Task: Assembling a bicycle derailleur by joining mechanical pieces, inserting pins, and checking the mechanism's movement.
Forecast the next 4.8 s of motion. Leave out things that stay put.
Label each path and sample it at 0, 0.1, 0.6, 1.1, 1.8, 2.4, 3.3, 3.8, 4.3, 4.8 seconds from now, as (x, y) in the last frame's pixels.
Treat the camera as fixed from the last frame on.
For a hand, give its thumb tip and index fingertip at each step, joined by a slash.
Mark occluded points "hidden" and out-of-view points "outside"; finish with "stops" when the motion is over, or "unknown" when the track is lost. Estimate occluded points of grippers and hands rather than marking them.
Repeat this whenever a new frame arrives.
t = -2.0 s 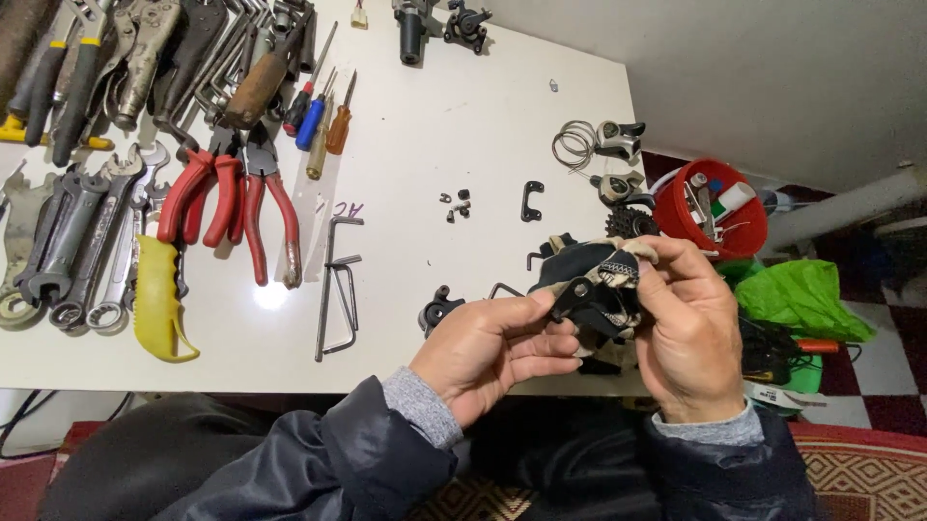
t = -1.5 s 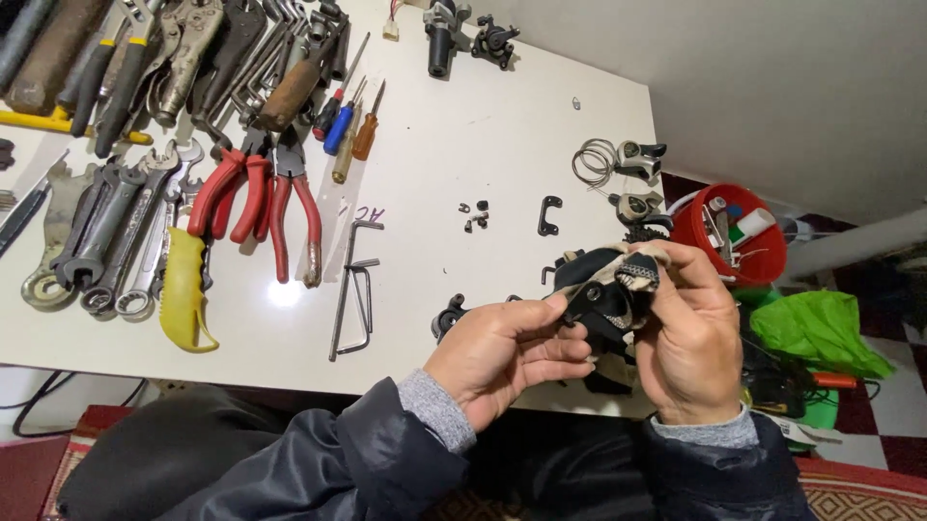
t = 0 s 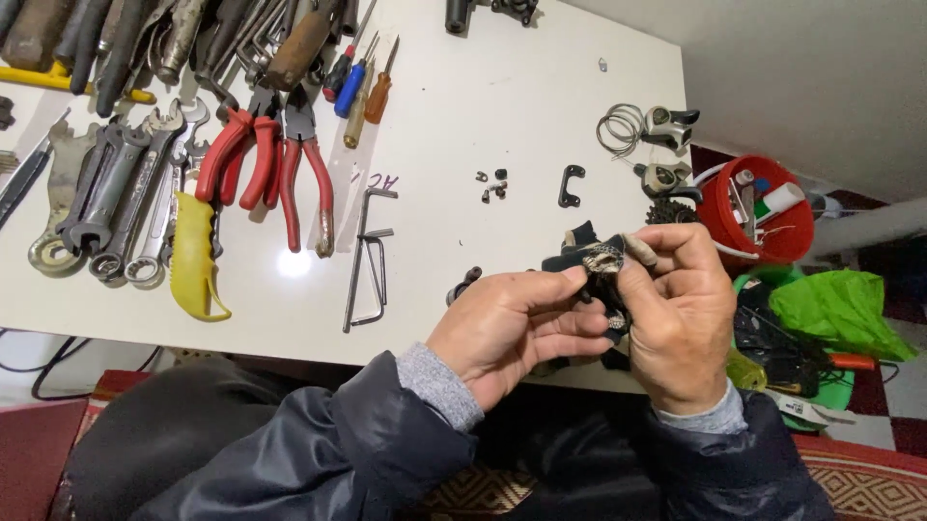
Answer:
black and beige striped rag: (605, 275) (605, 270) (605, 266) (594, 263) (593, 259) (620, 258) (606, 266) (591, 262) (600, 261) (602, 266)
left hand: (570, 273)/(586, 292) (568, 275)/(586, 292) (564, 280)/(581, 294) (556, 281)/(573, 291) (558, 271)/(576, 274) (568, 285)/(577, 287) (570, 286)/(581, 280) (581, 307)/(578, 273) (580, 311)/(584, 274) (580, 300)/(577, 267)
right hand: (625, 270)/(634, 242) (622, 266)/(632, 238) (652, 235)/(647, 225) (612, 258)/(616, 239) (606, 266)/(618, 239) (656, 262)/(653, 225) (637, 268)/(636, 238) (606, 274)/(613, 234) (638, 255)/(630, 230) (626, 266)/(619, 247)

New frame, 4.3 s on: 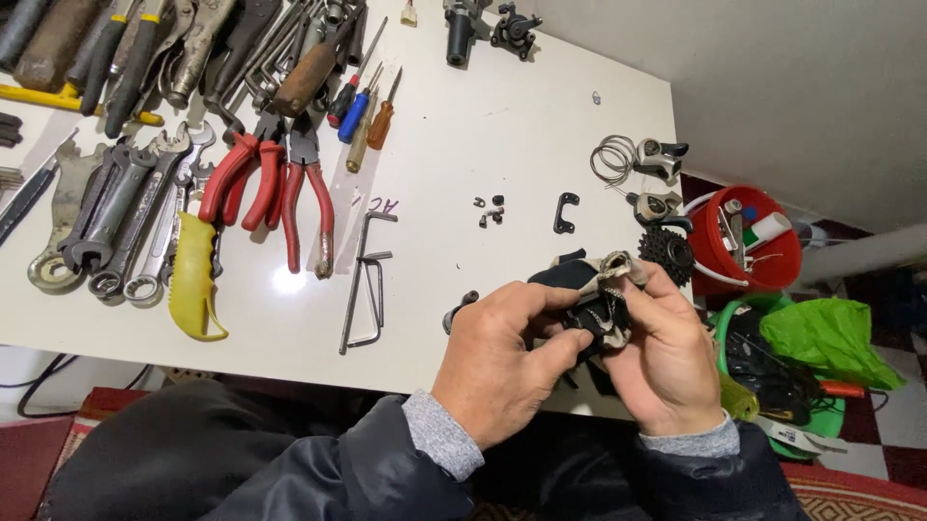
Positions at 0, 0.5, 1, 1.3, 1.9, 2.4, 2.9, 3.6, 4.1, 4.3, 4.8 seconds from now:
small black lever arm with eyelet: (582, 316) (582, 314) (572, 303) (569, 300) (556, 301) (570, 295) (578, 299) (582, 323) (584, 317) (580, 314) (582, 321)
left hand: (572, 344)/(576, 308) (572, 333)/(569, 301) (562, 326)/(560, 295) (555, 316)/(550, 279) (555, 316)/(555, 309) (557, 334)/(570, 305) (562, 324)/(568, 308) (568, 336)/(574, 325) stops
right hand: (627, 287)/(620, 263) (616, 298)/(609, 280) (616, 315)/(623, 282) (613, 319)/(618, 286) (582, 337)/(592, 310) (581, 320)/(588, 286) (633, 299)/(632, 277) (617, 314)/(625, 284) (608, 327)/(614, 301) (607, 324)/(614, 296) (609, 330)/(611, 281)

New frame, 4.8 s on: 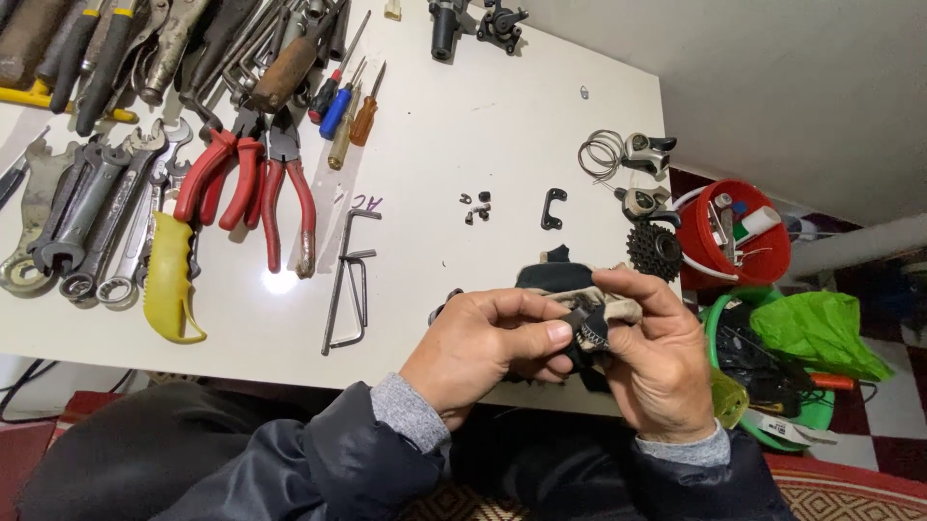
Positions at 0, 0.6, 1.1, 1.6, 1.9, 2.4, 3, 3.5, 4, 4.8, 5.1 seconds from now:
black and beige striped rag: (585, 304) (580, 301) (609, 304) (600, 306) stops
small black lever arm with eyelet: (575, 318) (580, 320) (576, 322) (570, 338) (539, 329) (507, 326) (487, 313) (473, 311) (478, 311) (497, 304) (492, 309)
left hand: (557, 334)/(566, 324) (559, 337)/(564, 324) (561, 338)/(569, 329) (551, 346)/(558, 338) (504, 306)/(525, 301) (425, 298)/(434, 284) (440, 306)/(441, 292) (440, 296)/(445, 296) (444, 299)/(449, 297) (448, 306)/(453, 299) (449, 306)/(454, 300)
right hand: (603, 327)/(605, 277) (605, 325)/(601, 287) (653, 283)/(660, 263) (580, 359)/(566, 314) (552, 360)/(549, 324) (514, 354)/(516, 325) (493, 341)/(500, 317) (475, 340)/(482, 319) (482, 340)/(489, 313) (511, 321)/(489, 314) (494, 331)/(484, 323)

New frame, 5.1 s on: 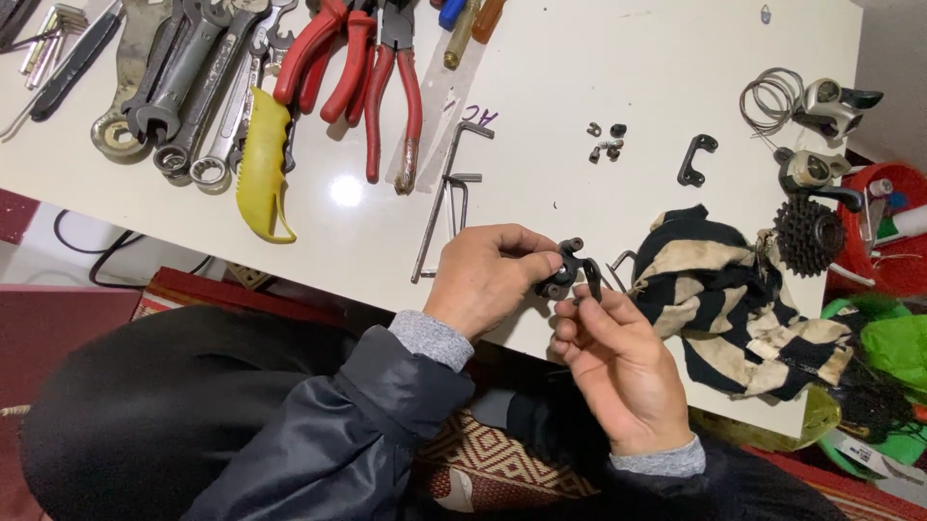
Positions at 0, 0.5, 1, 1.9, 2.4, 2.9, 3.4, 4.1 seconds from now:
right hand: (591, 305)/(580, 293) (571, 310)/(587, 285) (568, 310)/(585, 282) (601, 297)/(592, 285) (616, 285)/(587, 291) (605, 298)/(603, 279) (591, 297)/(598, 276) (586, 296)/(595, 279)

